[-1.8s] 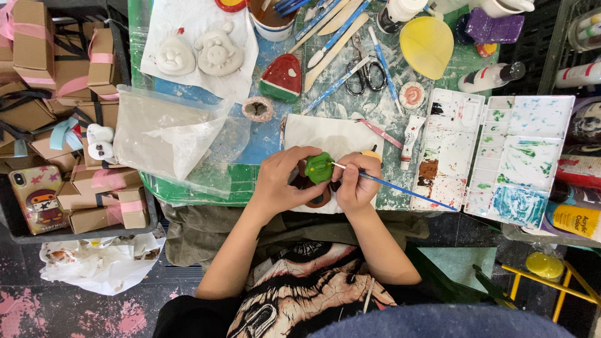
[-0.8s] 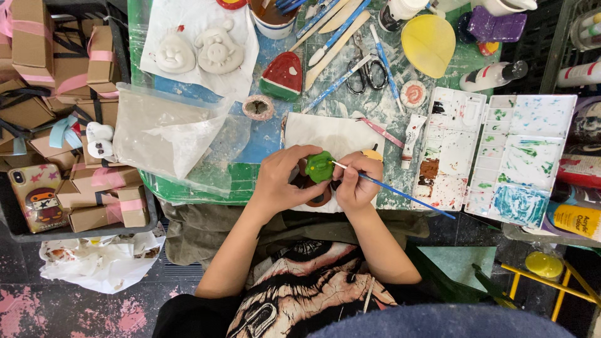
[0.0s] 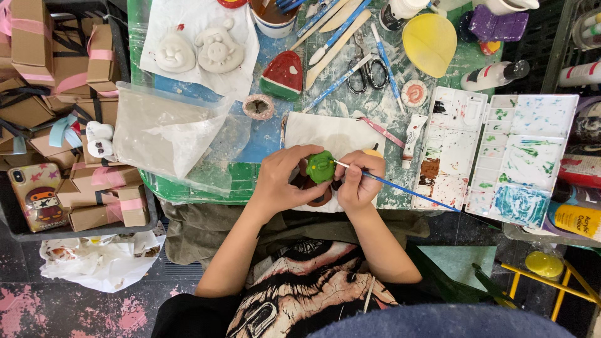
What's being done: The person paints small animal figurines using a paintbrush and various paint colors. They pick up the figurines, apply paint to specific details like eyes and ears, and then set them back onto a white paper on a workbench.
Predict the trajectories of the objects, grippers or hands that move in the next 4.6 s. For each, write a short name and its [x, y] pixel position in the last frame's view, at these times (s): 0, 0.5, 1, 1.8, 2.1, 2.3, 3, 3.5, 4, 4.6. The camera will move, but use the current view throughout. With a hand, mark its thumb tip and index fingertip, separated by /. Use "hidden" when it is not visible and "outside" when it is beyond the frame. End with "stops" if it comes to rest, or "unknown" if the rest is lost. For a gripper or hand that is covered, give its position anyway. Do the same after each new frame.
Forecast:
green frog figurine: [320, 167] [322, 162] [316, 150] [314, 144] stops
thin blue paintbrush: [393, 185] [407, 196] [419, 202] [392, 207] [381, 206] [335, 192] [283, 168] stops
left hand: [326, 182]/[320, 151] [327, 178]/[319, 145] [323, 167]/[314, 135] [320, 170]/[304, 123] [300, 160]/[297, 145] [321, 190]/[328, 182] [282, 152]/[276, 159] stops
right hand: [353, 169]/[355, 164] [376, 172]/[384, 167] [405, 183]/[411, 178] [386, 185]/[390, 172] [376, 189]/[380, 173] [333, 195]/[341, 195] [442, 101]/[449, 97] [336, 106]/[322, 87] [332, 97]/[328, 80] [400, 103]/[407, 94]

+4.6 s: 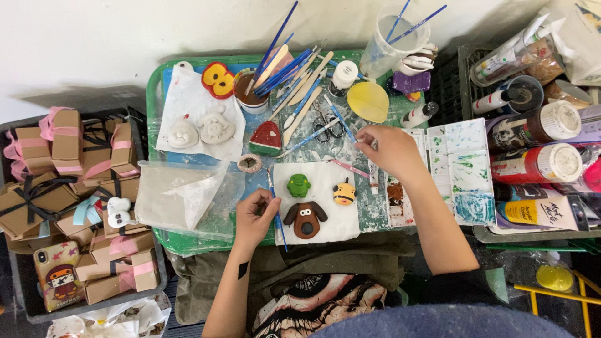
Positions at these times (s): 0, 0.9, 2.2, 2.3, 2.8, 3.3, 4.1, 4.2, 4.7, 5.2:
thin blue paintbrush: [277, 210] [275, 210] [275, 210] [275, 209] [277, 209] [277, 209] [275, 208] [276, 208] [275, 209] [254, 194]
small paint jar with white lid: [343, 77] [343, 77] [336, 78] [329, 79] stops
yellow lemon-shaped dish: [368, 101] [368, 101] [368, 101] [368, 101] [368, 97] [376, 117] [369, 117] stops
blue sculpting tool with white tips: [360, 76] [360, 76] [360, 76] [360, 76] [360, 76] [360, 76] [347, 77] [347, 78] [359, 64] [360, 133]
left hand: [277, 198]/[273, 206] [276, 197]/[273, 204] [276, 197]/[274, 203] [276, 197]/[274, 203] [278, 197]/[274, 203] [277, 198]/[274, 204] [276, 196]/[273, 203] [276, 195]/[274, 203] [277, 196]/[274, 203] [257, 195]/[267, 205]
right hand: [357, 145]/[361, 138] [348, 132]/[351, 129] [327, 80]/[340, 64] [318, 83]/[332, 64] [362, 83]/[359, 84] [379, 92]/[381, 91] [359, 88]/[368, 81] [361, 89]/[369, 82] [374, 79]/[379, 78] [373, 143]/[370, 137]

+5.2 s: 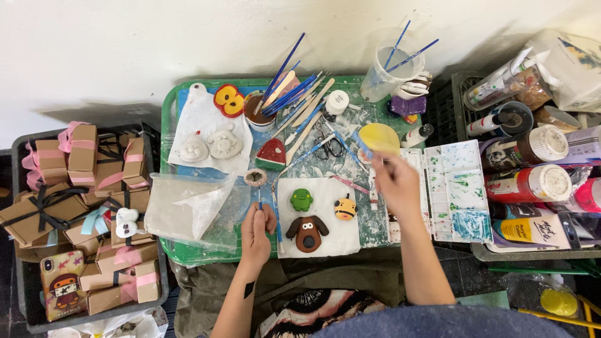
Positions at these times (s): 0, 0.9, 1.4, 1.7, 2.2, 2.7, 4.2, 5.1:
thin blue paintbrush: [260, 207] [259, 218] [215, 243] [210, 248] [211, 250] [215, 251] [222, 259] [228, 247]
blue sculpting tool with white tips: [364, 148] [318, 233] [279, 236] [283, 240] [286, 258] [290, 256] [291, 245] [298, 244]
left hand: [263, 208]/[271, 218] [288, 223]/[268, 225] [229, 233]/[218, 243] [236, 244]/[218, 252] [248, 261]/[221, 261] [237, 249]/[222, 258] [247, 238]/[227, 265] [250, 234]/[233, 253]
right hand: [375, 162]/[372, 156] [330, 241]/[327, 233] [298, 239]/[295, 238] [299, 242]/[293, 244] [298, 256]/[295, 262] [301, 254]/[298, 263] [306, 251]/[306, 252] [312, 255]/[312, 255]

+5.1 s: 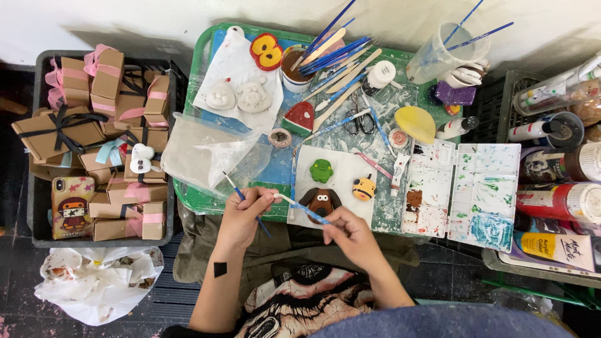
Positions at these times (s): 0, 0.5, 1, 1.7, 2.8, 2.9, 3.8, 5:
thin blue paintbrush: [245, 202] [280, 202] [290, 199] [308, 201] [296, 191] stops
blue sculpting tool with white tips: [313, 215] [361, 112] [358, 118] stops
blue sculpting tool with white tips: [293, 177] [291, 179] [330, 190] [354, 200] [448, 195] [448, 195] [451, 193] [445, 184]
left hand: [268, 194]/[249, 209] [290, 212]/[278, 204] [310, 217]/[299, 211] [338, 221]/[309, 214] [297, 176]/[295, 193] stops
right hand: [326, 228]/[326, 228] [372, 122]/[378, 117] [324, 186]/[318, 195] [360, 187]/[350, 204] [431, 188]/[433, 190] [430, 187]/[433, 189] [433, 186]/[435, 188] [429, 181]/[432, 184]

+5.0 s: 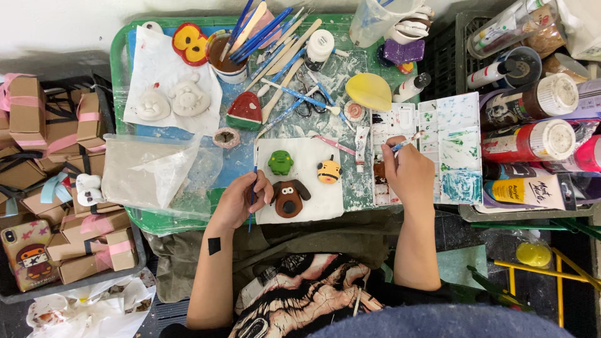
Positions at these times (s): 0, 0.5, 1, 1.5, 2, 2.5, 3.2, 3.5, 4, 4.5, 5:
thin blue paintbrush: [254, 189] [253, 189] [254, 179] [256, 161] [262, 158] stops
blue sculpting tool with white tips: [401, 146] [407, 163] [377, 162] [316, 143] [318, 142] [316, 141] [314, 141] [315, 140] [315, 139] [319, 139] [324, 143]
left hand: [253, 172]/[254, 191] [252, 173]/[253, 190] [254, 172]/[255, 190] [284, 186]/[265, 152] [286, 181]/[269, 157] [285, 181]/[271, 153] [284, 181]/[271, 154] [285, 181]/[272, 154] [285, 181]/[272, 153] [285, 181]/[271, 154] [284, 179]/[264, 167]
right hand: [386, 145]/[390, 147] [422, 149]/[410, 158] [361, 159]/[358, 162] [295, 146]/[296, 148] [303, 144]/[302, 146] [301, 143]/[299, 146] [300, 143]/[299, 145] [300, 142]/[298, 145] [299, 142]/[299, 145] [304, 140]/[302, 143] [312, 140]/[310, 142]

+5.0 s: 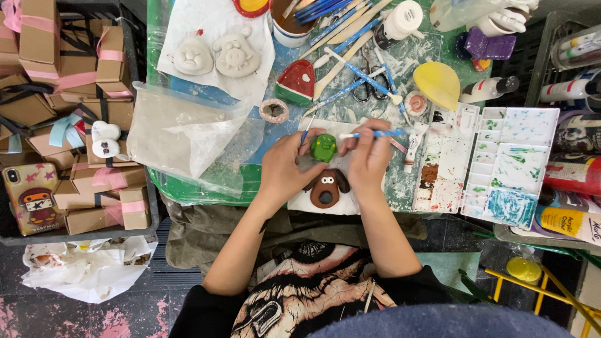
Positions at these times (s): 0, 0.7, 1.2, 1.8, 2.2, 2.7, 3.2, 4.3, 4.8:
thin blue paintbrush: [304, 136] [293, 143] [294, 142] [294, 141] [294, 141] [294, 142] [294, 142] [296, 136] [291, 136]
blue sculpting tool with white tips: [379, 134] [392, 162] [380, 146] [376, 147] [375, 147] [375, 147] [398, 155] [407, 175] [422, 178]
left hand: [326, 165]/[306, 148] [322, 168]/[314, 133] [321, 167]/[298, 155] [319, 166]/[307, 146] [320, 167]/[302, 152] [320, 168]/[293, 159] [320, 168]/[291, 160] [326, 163]/[314, 131] [315, 151]/[296, 152]
right hand: [367, 128]/[362, 130] [364, 151]/[368, 145] [353, 139]/[351, 139] [349, 141]/[349, 140] [348, 140]/[348, 140] [347, 142]/[347, 140] [375, 147]/[373, 141] [425, 171]/[411, 172] [424, 175]/[410, 172]

